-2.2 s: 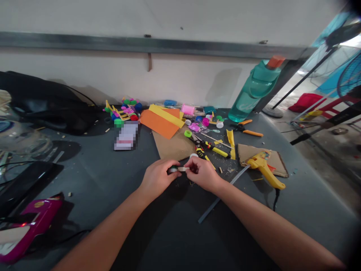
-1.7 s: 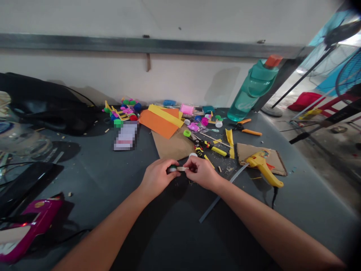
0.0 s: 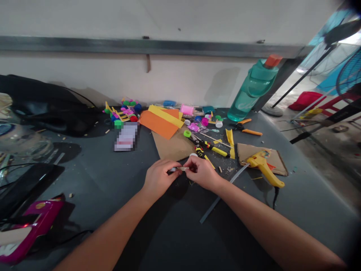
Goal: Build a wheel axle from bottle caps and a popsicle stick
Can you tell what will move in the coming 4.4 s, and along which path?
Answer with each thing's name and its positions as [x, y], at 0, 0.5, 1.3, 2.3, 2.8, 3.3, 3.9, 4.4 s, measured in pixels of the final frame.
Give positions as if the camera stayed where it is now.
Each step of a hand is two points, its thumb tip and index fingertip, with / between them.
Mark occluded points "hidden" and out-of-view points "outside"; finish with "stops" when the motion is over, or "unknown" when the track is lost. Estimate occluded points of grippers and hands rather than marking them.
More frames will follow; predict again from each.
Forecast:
yellow hot glue gun: [263, 166] [263, 166] [263, 166] [263, 166] [261, 160] [285, 153] [222, 177] [220, 177]
right hand: [186, 172]/[186, 170] [187, 172]/[186, 170] [186, 172]/[186, 171] [235, 130]/[231, 126] [256, 168]/[268, 163] [276, 160]/[269, 155] [223, 178]/[213, 186] [222, 178]/[213, 190]

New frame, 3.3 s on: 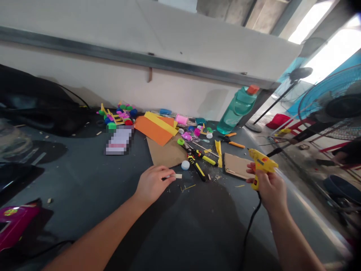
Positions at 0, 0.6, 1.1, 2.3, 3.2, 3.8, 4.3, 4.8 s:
yellow hot glue gun: [262, 163] [212, 183] stops
right hand: [256, 169]/[250, 165] [213, 184]/[203, 192] [212, 184]/[203, 196] [211, 184]/[204, 198] stops

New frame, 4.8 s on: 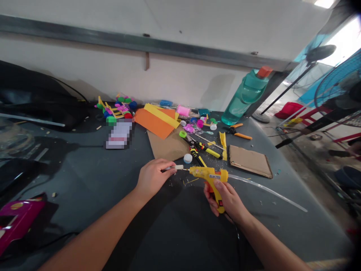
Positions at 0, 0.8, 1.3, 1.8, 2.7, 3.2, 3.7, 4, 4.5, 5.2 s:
light blue and white bottle cap wheel: [188, 158] [188, 158] [188, 158] [188, 158] [192, 163] [191, 169] stops
yellow hot glue gun: [212, 178] [256, 165] [256, 170] [255, 174] stops
right hand: [213, 178]/[207, 193] [259, 173]/[238, 168] [254, 175]/[260, 175] [218, 160]/[216, 153] [195, 168]/[190, 161] [193, 172]/[190, 168] [193, 172]/[190, 168] stops

